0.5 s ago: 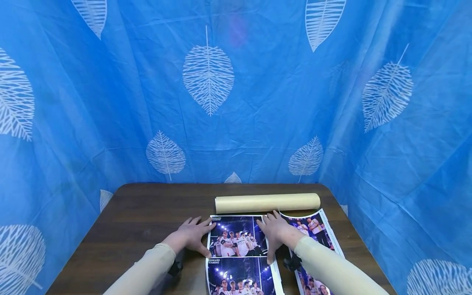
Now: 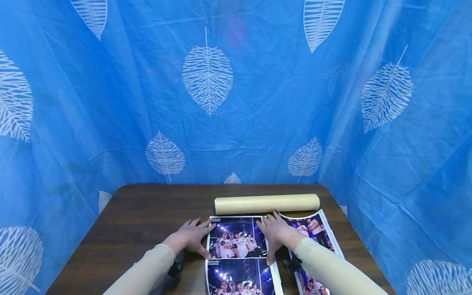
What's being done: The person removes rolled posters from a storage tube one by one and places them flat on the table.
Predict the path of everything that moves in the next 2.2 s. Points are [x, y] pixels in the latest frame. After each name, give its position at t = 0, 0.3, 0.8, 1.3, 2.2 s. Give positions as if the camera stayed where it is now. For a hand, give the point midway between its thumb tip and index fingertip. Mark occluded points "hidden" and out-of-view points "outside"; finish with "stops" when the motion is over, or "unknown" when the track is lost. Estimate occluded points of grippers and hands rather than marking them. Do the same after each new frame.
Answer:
right hand: [263, 243] [263, 243] [264, 247] [262, 259] [260, 279]

